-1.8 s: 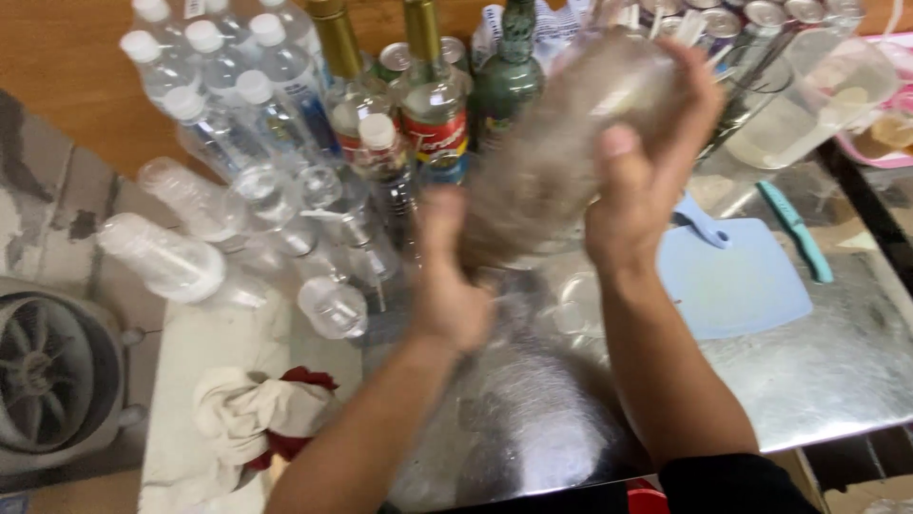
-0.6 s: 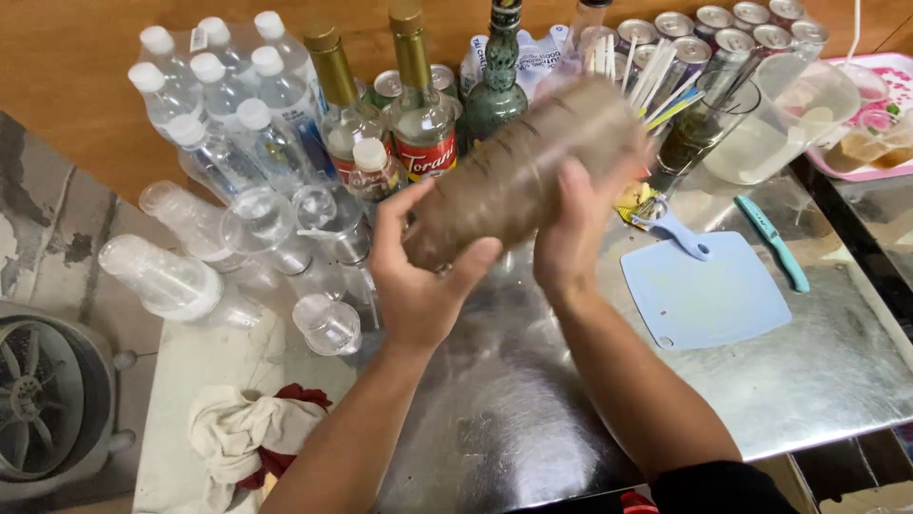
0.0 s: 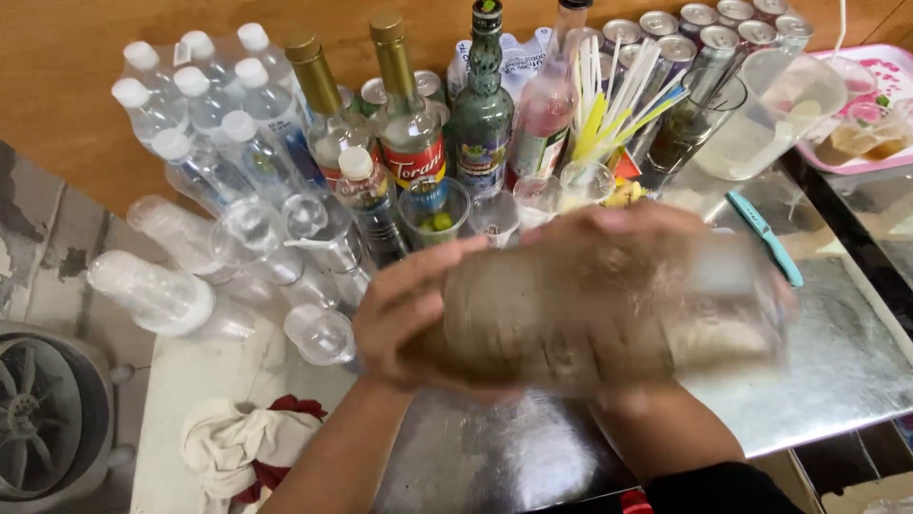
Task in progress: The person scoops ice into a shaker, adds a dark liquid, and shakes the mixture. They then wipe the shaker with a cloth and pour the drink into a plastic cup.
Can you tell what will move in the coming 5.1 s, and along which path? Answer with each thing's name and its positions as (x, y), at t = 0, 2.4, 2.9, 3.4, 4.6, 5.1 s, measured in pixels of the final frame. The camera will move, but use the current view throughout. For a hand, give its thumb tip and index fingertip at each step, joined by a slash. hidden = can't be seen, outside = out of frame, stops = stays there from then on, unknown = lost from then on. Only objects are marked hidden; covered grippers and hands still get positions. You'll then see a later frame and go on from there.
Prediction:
clear plastic cocktail shaker: (585, 317) (525, 203) (573, 224) (551, 232) (491, 279) (492, 293)
small clear shaker cap: (749, 300) hidden hidden hidden (604, 265) (577, 253)
left hand: (518, 381)/(436, 264) (505, 311)/(422, 224) (520, 332)/(443, 215) (514, 330)/(455, 216) (440, 314)/(494, 268) (451, 326)/(429, 291)
right hand: (612, 216)/(590, 196) (564, 206)/(621, 138) (604, 232)/(589, 227) (583, 224)/(577, 139) (607, 230)/(586, 246) (564, 235)/(560, 228)

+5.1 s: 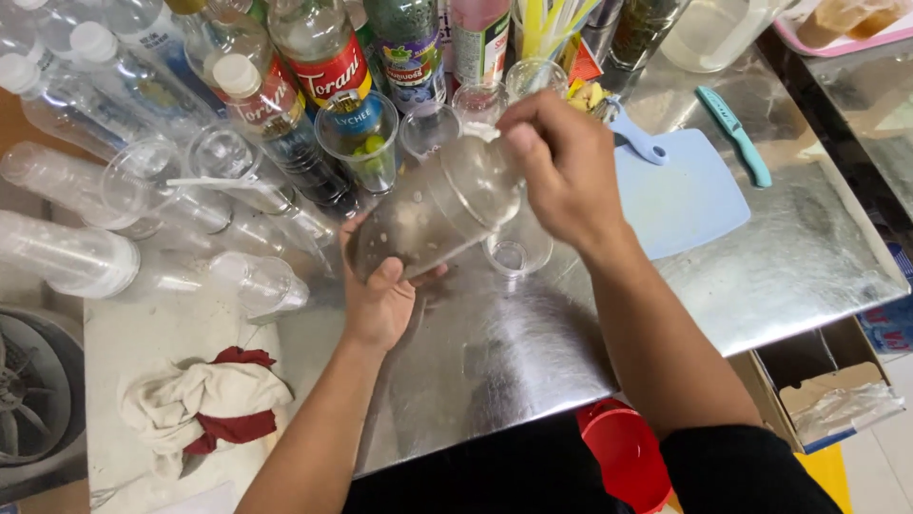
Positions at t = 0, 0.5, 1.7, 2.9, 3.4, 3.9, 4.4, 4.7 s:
clear plastic cocktail shaker: (432, 210) (434, 211) (455, 285) (411, 282) (413, 269) (417, 253) (426, 243) (426, 242)
small clear shaker cap: (521, 154) (505, 144) (518, 230) (619, 94) (612, 103) (596, 110) stops
left hand: (393, 251)/(370, 215) (388, 272)/(365, 232) (441, 362)/(459, 264) (385, 326)/(371, 247) (397, 306)/(388, 236) (410, 292)/(406, 248) (414, 281)/(398, 242) (412, 281)/(401, 240)
right hand: (501, 132)/(501, 126) (481, 211)/(487, 121) (485, 249)/(485, 216) (623, 103)/(625, 61) (617, 107)/(610, 69) (599, 116)/(590, 78) (595, 114)/(584, 83) (593, 116)/(582, 83)

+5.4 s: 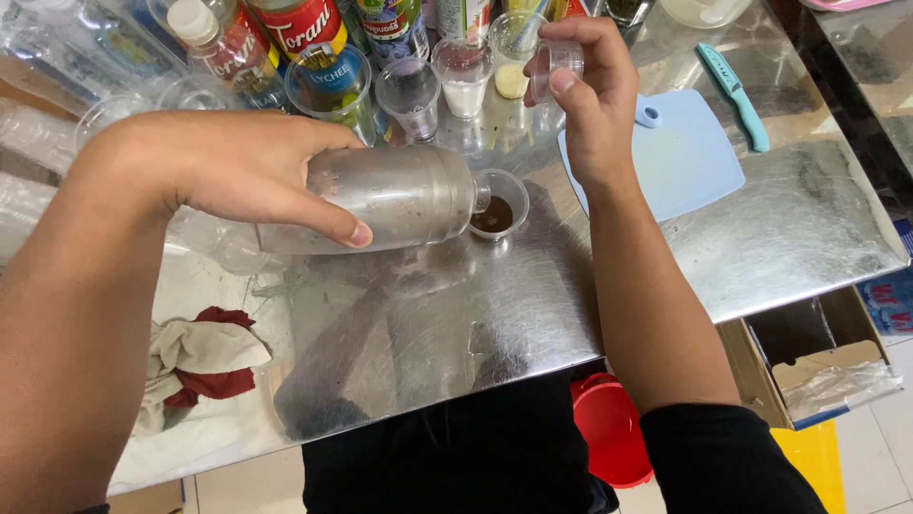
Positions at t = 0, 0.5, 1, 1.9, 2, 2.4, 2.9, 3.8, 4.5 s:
clear plastic cocktail shaker: (382, 200) (385, 197) (387, 188) (383, 180) (383, 180) (389, 176) (392, 156) (401, 155) (405, 167)
left hand: (362, 240)/(362, 192) (369, 238)/(364, 180) (370, 234)/(367, 168) (361, 233)/(345, 173) (363, 232)/(352, 168) (361, 240)/(359, 144) (355, 234)/(368, 103) (344, 227)/(384, 103) (339, 208)/(386, 106)

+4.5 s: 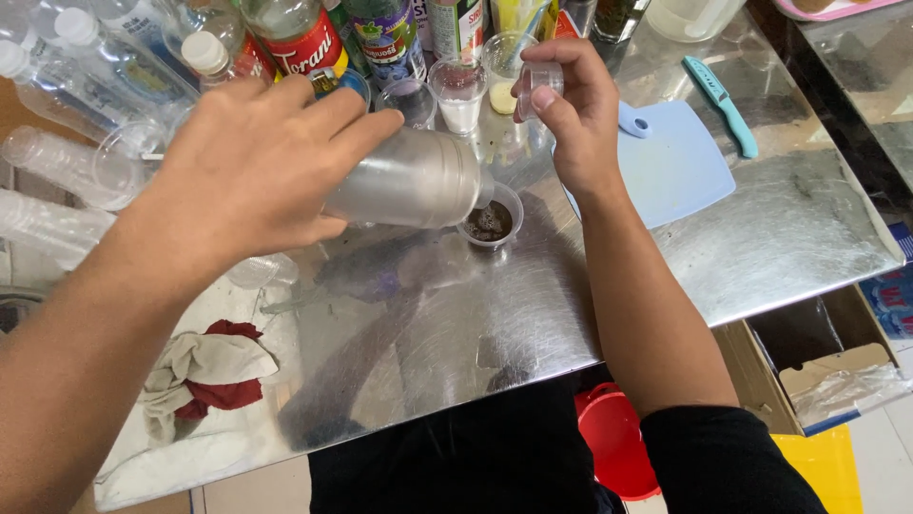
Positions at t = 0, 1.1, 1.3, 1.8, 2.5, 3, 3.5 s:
clear plastic cocktail shaker: (399, 178) (396, 186) (399, 195) (366, 217) (386, 196) (388, 196) (362, 176)
small clear shaker cap: (538, 90) (532, 90) (527, 92) (523, 94) (431, 150) (432, 160) (365, 109)
small clear plastic cup: (491, 217) (491, 217) (491, 217) (491, 217) (491, 217) (491, 217) (477, 185)
left hand: (338, 219)/(380, 121) (377, 227)/(341, 148) (403, 252)/(345, 167) (402, 247)/(320, 182) (411, 245)/(347, 184) (412, 247)/(355, 188) (390, 227)/(324, 183)
right hand: (537, 88)/(531, 60) (529, 88)/(521, 62) (523, 90)/(516, 64) (517, 93)/(512, 67) (445, 183)/(431, 116) (432, 217)/(435, 128) (479, 215)/(458, 155)

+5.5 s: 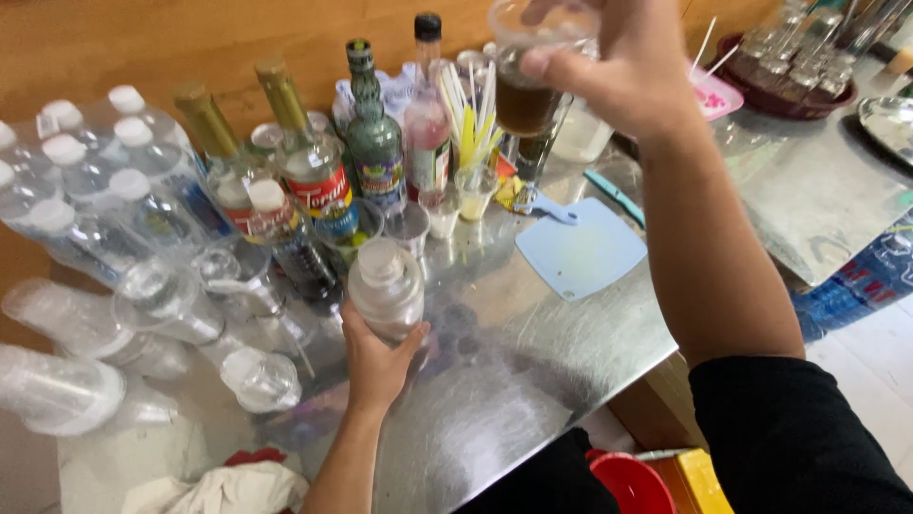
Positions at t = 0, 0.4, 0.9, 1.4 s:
clear plastic cocktail shaker: (387, 297) (364, 288) (363, 285) (351, 279)
small clear shaker cap: (381, 264) (354, 250) (351, 251) (332, 254)
small clear plastic cup: (535, 71) (453, 237) (434, 291) (436, 290)
left hand: (424, 326)/(359, 287) (403, 316)/(332, 294) (400, 312)/(320, 294) (395, 316)/(322, 326)
right hand: (519, 55)/outside (446, 249)/(441, 178) (441, 332)/(422, 252) (451, 325)/(433, 231)

